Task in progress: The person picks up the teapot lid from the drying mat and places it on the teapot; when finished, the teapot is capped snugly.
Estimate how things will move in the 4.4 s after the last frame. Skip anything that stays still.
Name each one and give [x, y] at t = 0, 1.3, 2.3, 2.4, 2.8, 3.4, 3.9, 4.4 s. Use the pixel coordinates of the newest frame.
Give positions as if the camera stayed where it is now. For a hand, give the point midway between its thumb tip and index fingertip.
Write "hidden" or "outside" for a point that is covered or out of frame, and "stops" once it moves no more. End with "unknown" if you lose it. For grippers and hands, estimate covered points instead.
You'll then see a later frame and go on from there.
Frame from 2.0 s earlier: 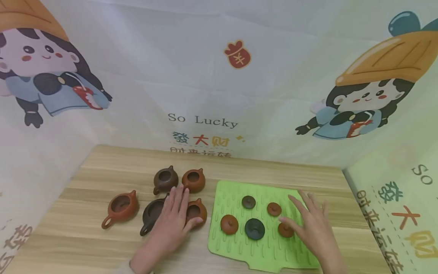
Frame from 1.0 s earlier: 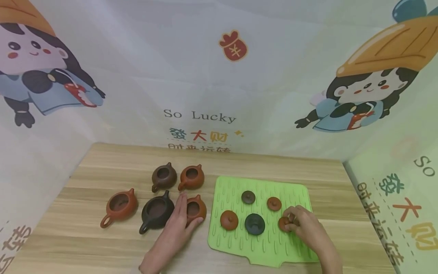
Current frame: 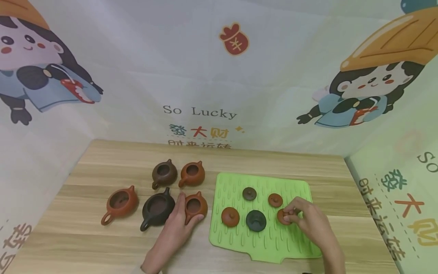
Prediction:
red-brown clay teapot lid: [285, 216] [247, 208] [222, 204] [220, 203] [213, 203] [204, 201] [195, 203] [193, 203]
right hand: [274, 211] [240, 204] [217, 201] [214, 200] [207, 199] [200, 196] [190, 199] [190, 200]

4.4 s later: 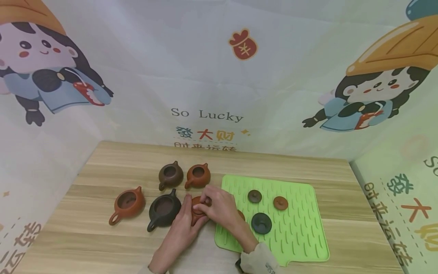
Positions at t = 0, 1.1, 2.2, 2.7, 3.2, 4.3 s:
black clay teapot lid: [261, 223] [261, 223] [261, 223] [261, 223] [261, 223] [254, 217]
left hand: [196, 199] [195, 199] [152, 187] [159, 193] [163, 199] [163, 199]
right hand: [195, 201] [196, 201] [256, 218] [255, 216] [254, 218] [246, 212]

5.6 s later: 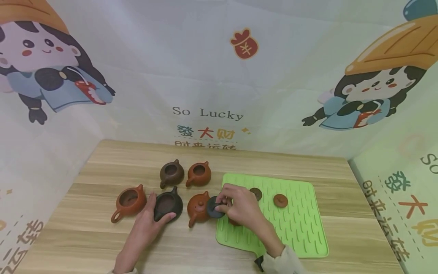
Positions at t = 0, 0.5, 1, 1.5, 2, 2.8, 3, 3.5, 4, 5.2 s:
black clay teapot lid: [216, 207] [202, 208] [180, 204] [171, 203] [164, 202] [163, 204] [163, 204] [163, 204] [163, 205] [167, 205]
left hand: [164, 197] [164, 197] [164, 197] [163, 197] [163, 197] [164, 197] [165, 196] [166, 196] [166, 198] [144, 189]
right hand: [212, 202] [200, 202] [179, 197] [170, 195] [164, 194] [164, 195] [164, 195] [164, 195] [164, 197] [230, 211]

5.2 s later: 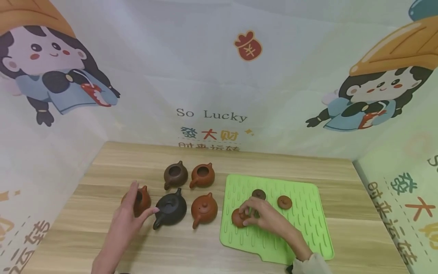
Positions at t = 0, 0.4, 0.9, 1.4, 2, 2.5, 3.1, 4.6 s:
larger red-brown clay teapot lid: [240, 218] [240, 218] [240, 218] [240, 218] [240, 217] [235, 211] [220, 206] [162, 199]
left hand: [148, 190] [128, 194] [135, 194] stops
right hand: [233, 213] [234, 212] [233, 212] [234, 213] [234, 213] [228, 206] [214, 200] [158, 193]

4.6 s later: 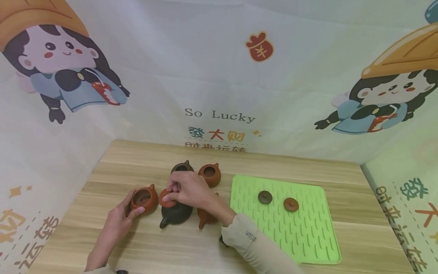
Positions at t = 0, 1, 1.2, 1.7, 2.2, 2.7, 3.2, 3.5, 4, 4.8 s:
larger red-brown clay teapot lid: [168, 198] [144, 196] stops
left hand: [140, 193] [140, 193] [140, 193] [141, 193] [141, 193] [140, 193] [140, 192] [141, 193] [152, 179] [203, 170]
right hand: [165, 192] [143, 188] [142, 189] [141, 191] [140, 190] [142, 191] [141, 193] [147, 184] [275, 186] [281, 199]

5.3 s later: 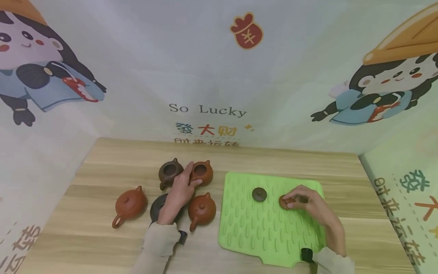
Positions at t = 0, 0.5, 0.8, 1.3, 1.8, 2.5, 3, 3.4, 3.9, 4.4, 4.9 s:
red-brown clay teapot lid: [286, 202] [286, 201] [282, 199] [263, 191] [253, 185] [227, 179] [209, 172] [203, 171] [200, 171] stops
right hand: [276, 198] [276, 197] [271, 195] [253, 188] [244, 183] [220, 178] [203, 169] [198, 168] [194, 168] stops

